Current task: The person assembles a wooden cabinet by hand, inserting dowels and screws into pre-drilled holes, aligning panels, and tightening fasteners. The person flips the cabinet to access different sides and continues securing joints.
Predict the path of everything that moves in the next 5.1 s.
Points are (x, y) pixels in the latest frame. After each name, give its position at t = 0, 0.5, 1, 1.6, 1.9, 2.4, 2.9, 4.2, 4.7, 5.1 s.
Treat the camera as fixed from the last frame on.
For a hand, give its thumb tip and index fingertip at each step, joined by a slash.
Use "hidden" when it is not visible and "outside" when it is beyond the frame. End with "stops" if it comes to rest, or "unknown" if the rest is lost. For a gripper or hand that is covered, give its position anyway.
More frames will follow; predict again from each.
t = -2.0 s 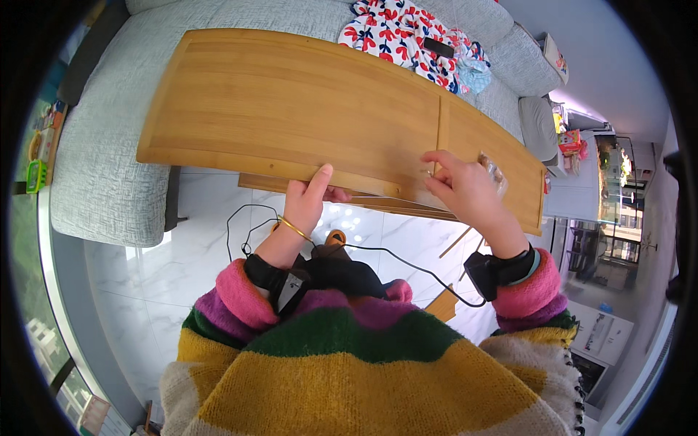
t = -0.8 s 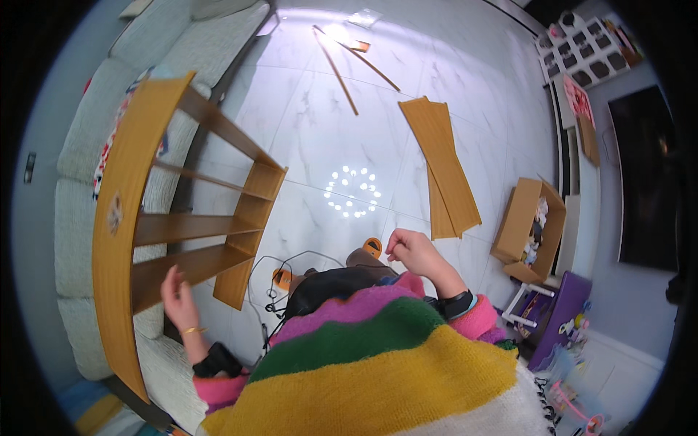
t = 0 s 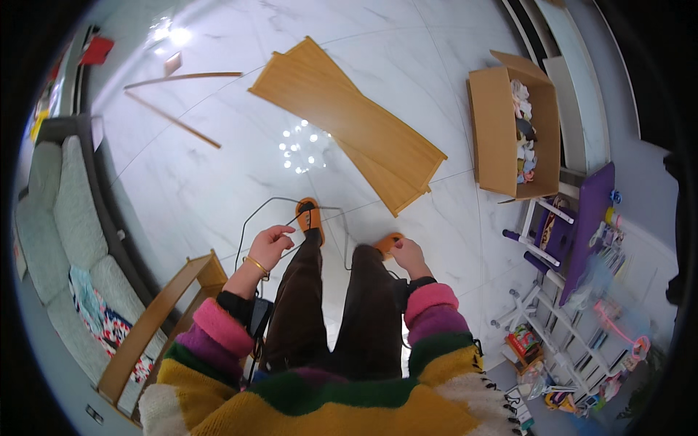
wooden shelf panel: (351, 118) (356, 129) (369, 136) (402, 201) (417, 238) (329, 335) (255, 392) (261, 405) (260, 417) (253, 425)
left hand: (288, 239)/(295, 232) (347, 233)/(350, 230) (362, 230)/(364, 227) (389, 349)/(394, 331) (359, 401)/(357, 390) outside outside outside outside/(230, 435) outside/(228, 435)
right hand: (393, 246)/(395, 245) (425, 185)/(430, 189) (431, 182)/(429, 179) (484, 292)/(487, 276) (473, 362)/(459, 352) outside outside outside outside/(263, 432) outside/(258, 435)

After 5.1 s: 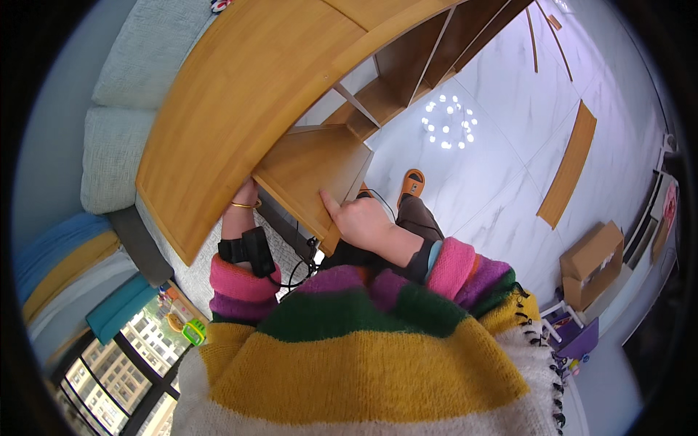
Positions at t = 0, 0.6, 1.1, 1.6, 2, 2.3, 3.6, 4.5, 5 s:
wooden shelf panel: (313, 174) (305, 172) (306, 171) (302, 183) (300, 169) (302, 161) (291, 164) (295, 153) (297, 153)
left hand: (238, 159)/(227, 147) (234, 180)/(210, 167) (246, 190)/(220, 171) (251, 220)/(232, 204) (247, 200)/(232, 184) (248, 194)/(233, 178) (252, 175)/(240, 156) (250, 159)/(239, 140) (248, 158)/(239, 140)
right hand: (343, 220)/(325, 189) (327, 213)/(307, 181) (336, 174)/(333, 167) (323, 171)/(325, 171) (318, 160)/(315, 165) (317, 155)/(314, 160) (304, 150)/(300, 155) stops

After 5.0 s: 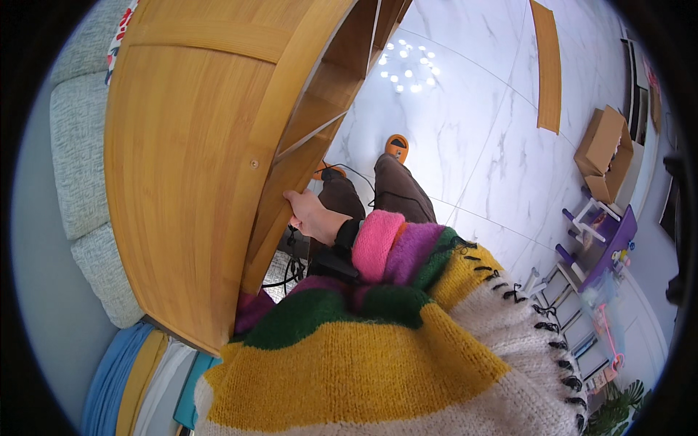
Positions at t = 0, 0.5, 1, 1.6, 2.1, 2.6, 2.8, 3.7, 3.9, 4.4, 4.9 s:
wooden shelf panel: (279, 202) (277, 200) (279, 197) (304, 238) (314, 223) (322, 248) (317, 254) hidden hidden hidden hidden
left hand: (236, 243)/(217, 231) (235, 239)/(216, 226) (238, 238)/(219, 225) (264, 207)/(243, 193) (276, 189)/(259, 172) (243, 347)/(250, 343) (138, 305)/(128, 282) unknown
right hand: (285, 190)/(282, 195) (283, 190)/(279, 196) (285, 186)/(280, 191) (312, 202)/(307, 183) (301, 230)/(280, 219) (305, 245)/(286, 235) (300, 255)/(282, 243) (339, 265)/(322, 253) (343, 266)/(323, 254) (341, 267)/(319, 254) (305, 263)/(294, 248)

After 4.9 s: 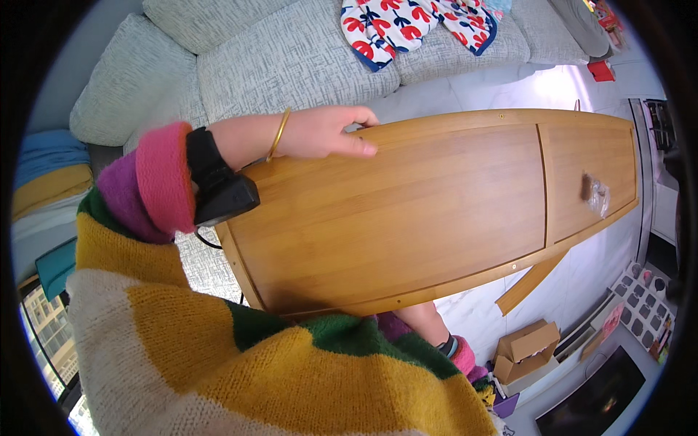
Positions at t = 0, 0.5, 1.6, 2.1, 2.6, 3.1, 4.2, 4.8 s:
small clear plastic bag of hardware: (595, 195) (595, 195) (595, 195) (595, 195) (595, 195) (595, 195) (595, 195) (593, 176)
left hand: (374, 145)/(381, 139) (353, 140)/(368, 121) (352, 117)/(359, 108) (355, 114)/(361, 105) (355, 123)/(365, 113) (356, 126)/(366, 114) (242, 192)/(254, 135) (557, 195)/(561, 150)
right hand: (378, 287)/(378, 271) (387, 291)/(390, 278) (386, 275)/(397, 275) (390, 277)/(396, 272) (388, 279)/(397, 272) (387, 278)/(396, 269) (593, 185)/(590, 183) (581, 156)/(573, 158)

